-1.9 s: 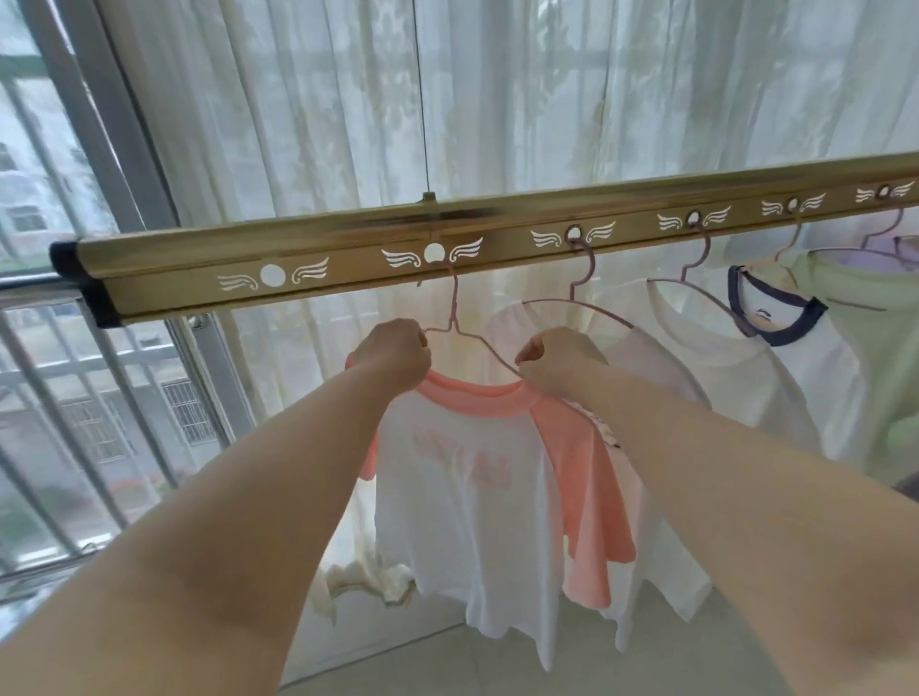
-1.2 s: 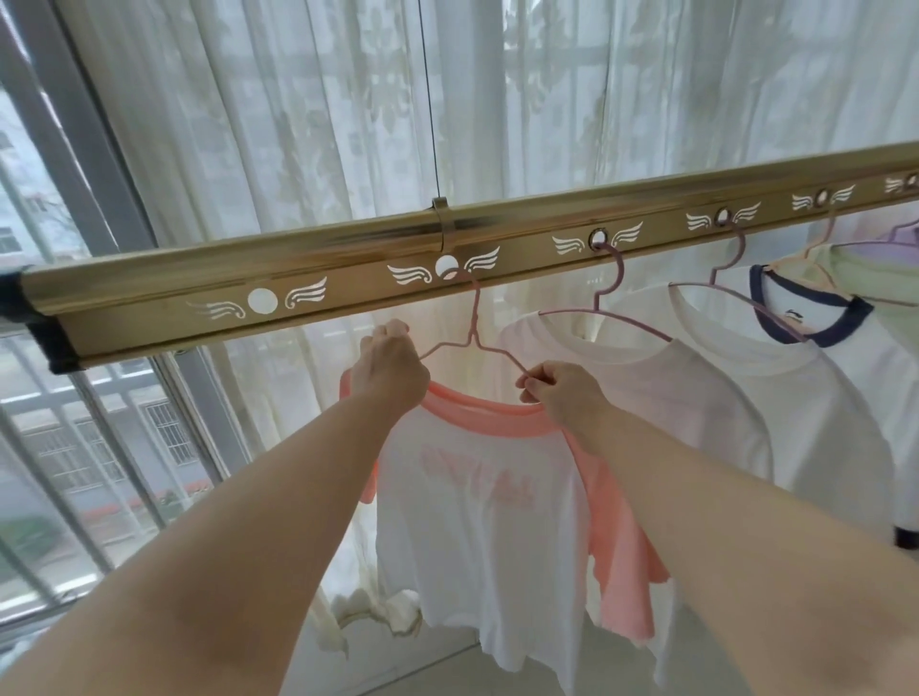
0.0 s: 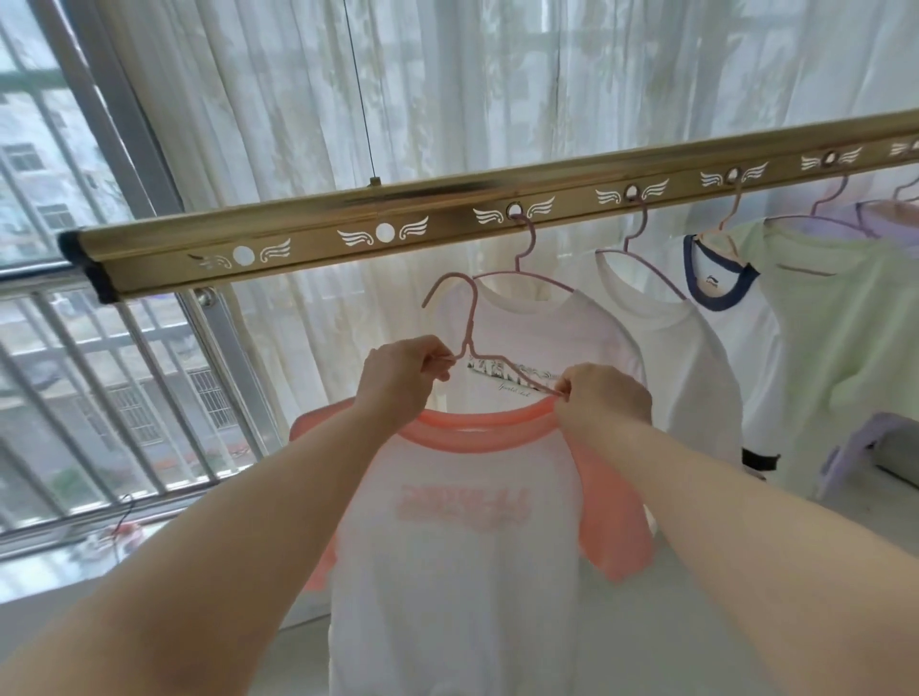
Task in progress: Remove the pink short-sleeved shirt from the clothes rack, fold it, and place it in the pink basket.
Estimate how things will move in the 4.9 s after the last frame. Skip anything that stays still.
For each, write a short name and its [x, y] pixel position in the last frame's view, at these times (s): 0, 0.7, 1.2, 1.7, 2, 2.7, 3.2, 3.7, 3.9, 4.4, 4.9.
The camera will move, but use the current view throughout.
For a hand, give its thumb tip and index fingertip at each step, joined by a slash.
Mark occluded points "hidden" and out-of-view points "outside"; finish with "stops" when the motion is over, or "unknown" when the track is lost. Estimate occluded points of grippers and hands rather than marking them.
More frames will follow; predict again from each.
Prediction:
white T-shirt with pink sleeves: [459, 545] [459, 501] [469, 498] [475, 480] [479, 469] [499, 475] [480, 451] [480, 442] [484, 453] [539, 494] [698, 555]
thin pink hanger: [474, 366] [409, 342] [424, 320] [339, 255] [424, 252] [414, 355] [416, 341] [407, 336] [406, 344] stops
left hand: [444, 352]/[451, 359] [336, 349]/[352, 354] [365, 309]/[383, 314] [392, 260]/[403, 261] [361, 286]/[376, 290] [368, 305]/[388, 301] [384, 283]/[402, 279] [383, 298]/[393, 283] [361, 324]/[355, 306] [464, 487]/[482, 458] [567, 439]/[577, 439]
right hand: [565, 394]/[556, 393] [583, 375]/[566, 370] [540, 363]/[528, 372] [520, 348]/[508, 358] [507, 323]/[496, 330] [508, 332]/[497, 342] [484, 325]/[473, 334] [485, 331]/[478, 340] [493, 342]/[486, 350] [537, 356]/[547, 351] [790, 404]/[807, 416]

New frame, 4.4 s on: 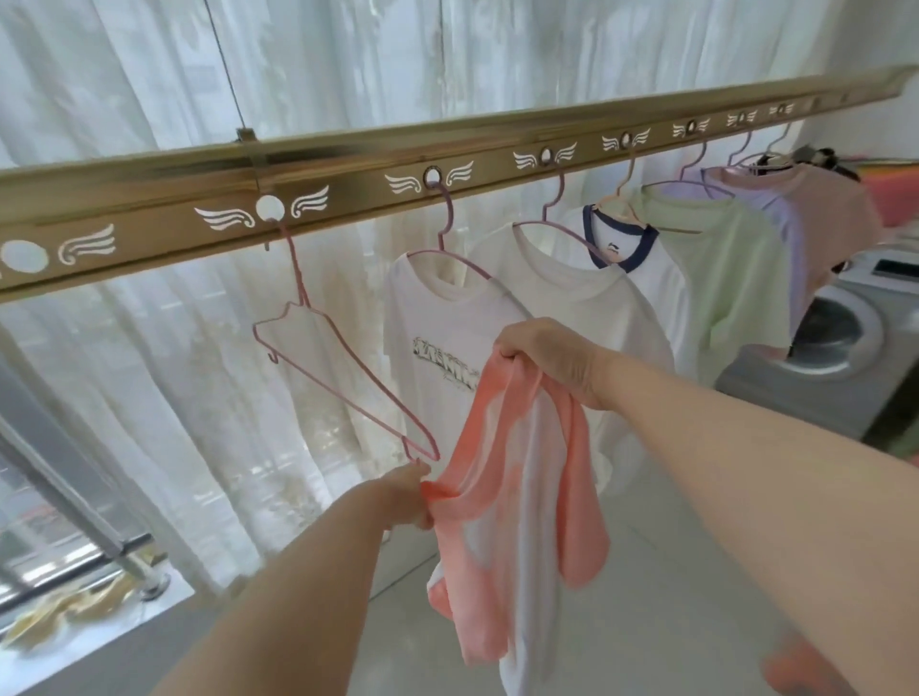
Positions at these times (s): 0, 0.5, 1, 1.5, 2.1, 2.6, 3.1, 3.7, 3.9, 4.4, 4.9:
white T-shirt with pink sleeves: [514, 509] [705, 538] [789, 520] [873, 553] [892, 579] outside outside [903, 523] [847, 490] [852, 480] [803, 480]
left hand: [422, 523]/[432, 479] [535, 440]/[543, 438] [637, 338]/[636, 344] [747, 358]/[661, 380] [870, 344]/[838, 377] outside outside/[870, 309] outside outside [893, 302]/[909, 274] [885, 289]/[844, 264]
right hand: [505, 357]/[522, 350] [767, 370]/[797, 382] outside outside outside outside/[869, 385] outside outside/[909, 458] [905, 498]/[902, 442] [916, 446]/outside [865, 429]/[903, 456]

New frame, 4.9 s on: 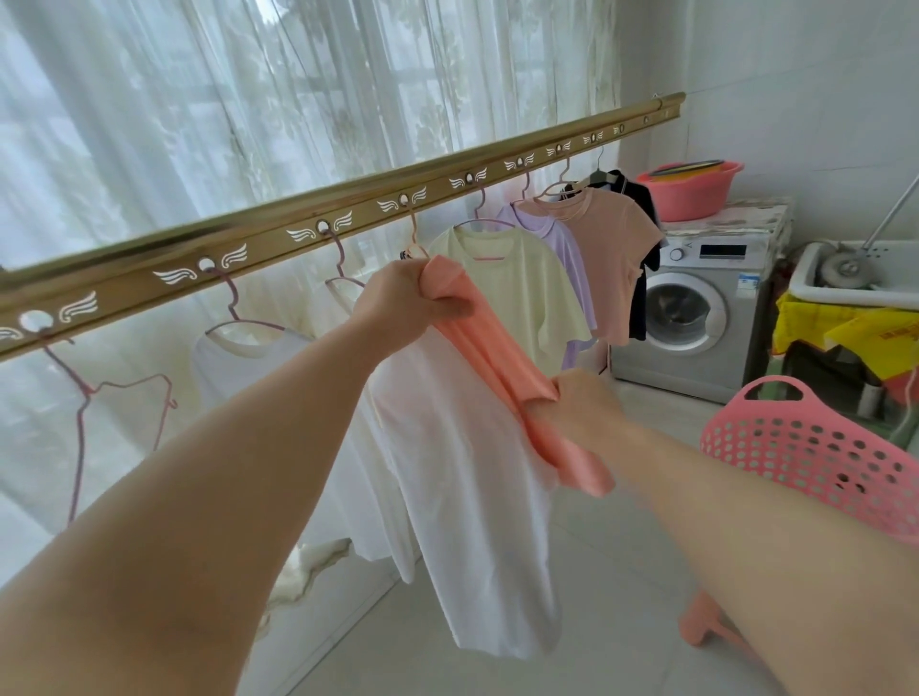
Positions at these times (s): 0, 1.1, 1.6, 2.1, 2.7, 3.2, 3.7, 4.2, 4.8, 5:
white T-shirt with pink sleeves: [474, 452] [691, 294] [823, 262] [809, 414] [737, 450] [752, 416] [790, 470] [779, 460] [785, 420] [773, 401]
left hand: [476, 304]/[458, 290] [619, 182]/[620, 183] [762, 154]/[770, 151] [738, 397]/[741, 390] [712, 434]/[717, 427] [757, 378]/[759, 365] [747, 438]/[728, 449] [748, 438]/[740, 435] [766, 386]/[749, 332] [762, 363]/[747, 322]
right hand: [532, 402]/[552, 417] [873, 238]/[855, 215] outside outside [777, 477]/[769, 474] [778, 464]/[771, 461] [814, 447]/[804, 456] [808, 471]/[793, 448] [776, 369]/[757, 369] [759, 324]/[772, 306]

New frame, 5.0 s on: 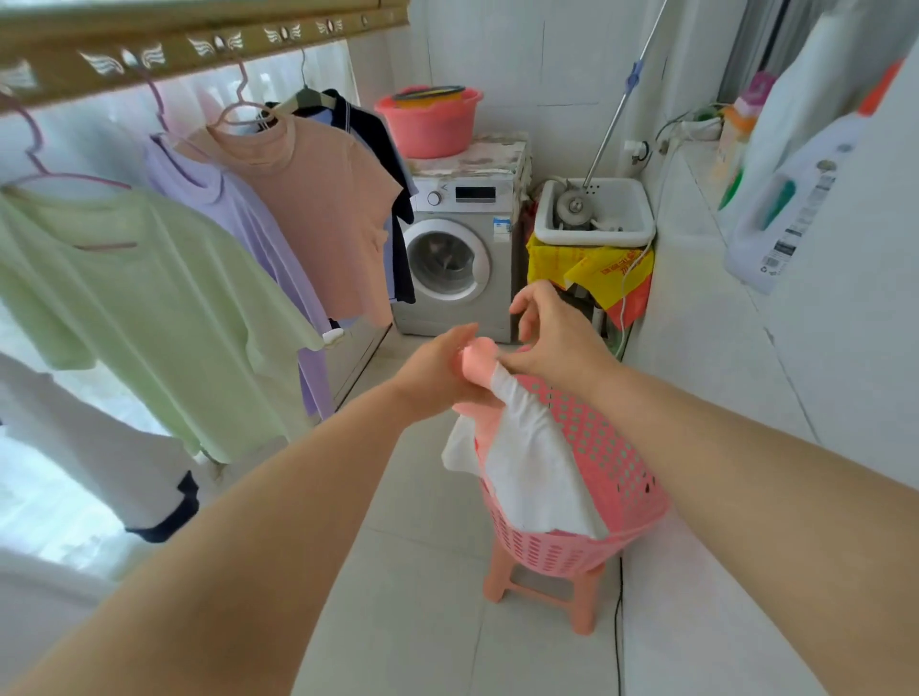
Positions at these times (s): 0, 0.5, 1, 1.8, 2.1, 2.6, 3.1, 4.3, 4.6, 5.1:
white T-shirt with pink sleeves: [520, 445] [455, 407] [378, 315] [365, 358] [319, 387] [334, 370] [299, 356] [414, 363] [513, 365] [557, 437]
left hand: [502, 398]/[483, 331] [453, 359]/[415, 297] [355, 421]/[358, 370] [275, 361]/[274, 364] [324, 318]/[354, 279] [284, 219]/[254, 188] [262, 268]/[272, 266] [403, 329]/[397, 322] [486, 368]/[480, 344] [529, 440]/[503, 406]
right hand: [491, 349]/[504, 320] [432, 322]/[429, 322] [366, 208]/[344, 204] [419, 241]/[416, 230] [354, 286]/[322, 269] [357, 270]/[356, 275] [346, 271]/[354, 295] [442, 344]/[451, 349] [531, 357]/[546, 346] [590, 452]/[600, 440]

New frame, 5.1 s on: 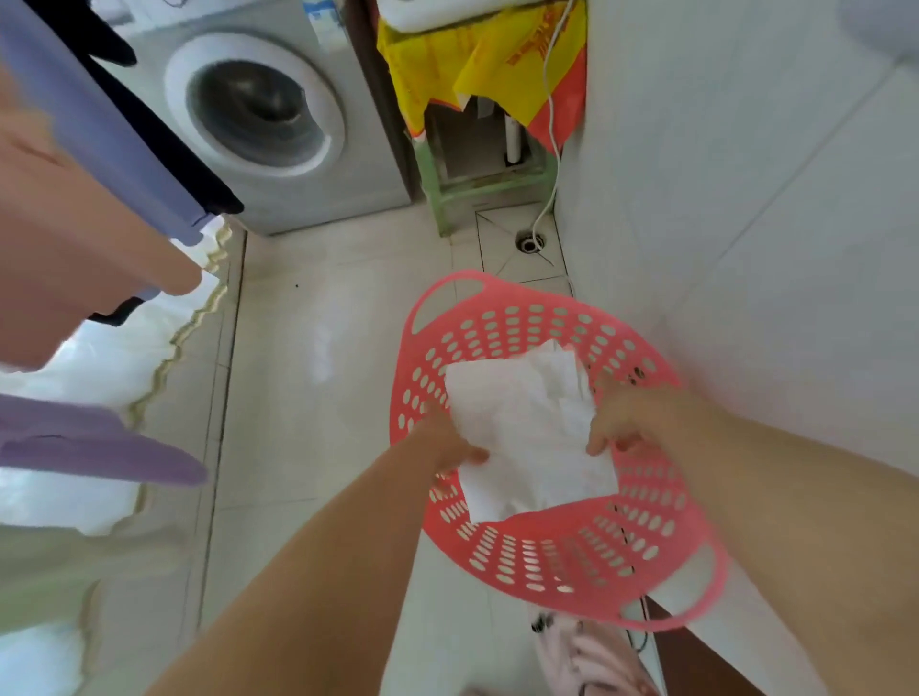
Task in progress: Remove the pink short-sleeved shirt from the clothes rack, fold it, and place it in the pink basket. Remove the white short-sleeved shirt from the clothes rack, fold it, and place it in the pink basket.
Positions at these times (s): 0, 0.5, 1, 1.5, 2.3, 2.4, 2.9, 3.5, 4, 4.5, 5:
white T-shirt with pink sleeves: [528, 433] [521, 450] [507, 520] hidden hidden hidden hidden hidden hidden hidden hidden
left hand: [488, 457]/[430, 393] [455, 434]/[451, 422] [351, 507]/[364, 506] outside unknown
right hand: [587, 453]/[590, 405] [573, 413]/[567, 420] [457, 454]/[462, 453] outside outside unknown

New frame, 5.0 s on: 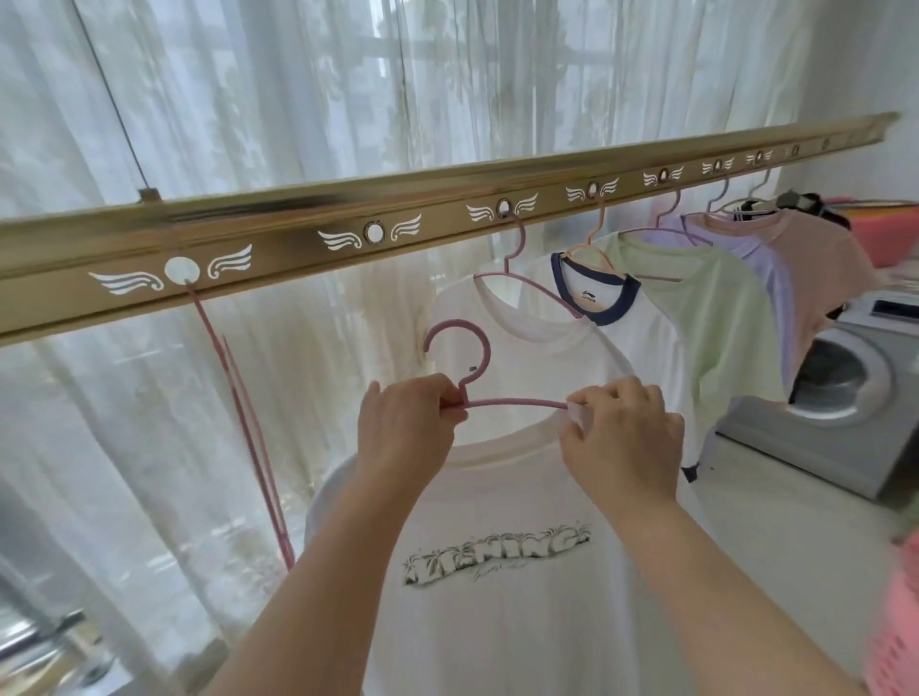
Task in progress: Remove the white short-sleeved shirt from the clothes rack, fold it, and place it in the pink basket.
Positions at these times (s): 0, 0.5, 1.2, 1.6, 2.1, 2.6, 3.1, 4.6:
white T-shirt with printed lettering: [495, 581] [496, 541] [565, 554] [514, 574] [437, 587] [522, 573] [588, 524] [839, 545]
mauve plastic hanger: [467, 403] [427, 392] [414, 410] [343, 480] [261, 586] [256, 567] [256, 567] hidden
left hand: [457, 393]/[460, 390] [410, 395]/[415, 392] [391, 407]/[399, 401] [297, 488]/[306, 478] [221, 590]/[207, 576] [463, 610]/[468, 563] [495, 422]/[493, 428] [868, 354]/[859, 382]
right hand: [571, 416]/[573, 400] [621, 413]/[601, 407] [550, 420]/[545, 419] [497, 436]/[496, 438] [434, 440]/[424, 437] [505, 412]/[487, 410] [720, 394]/[716, 418] [896, 358]/[866, 368]

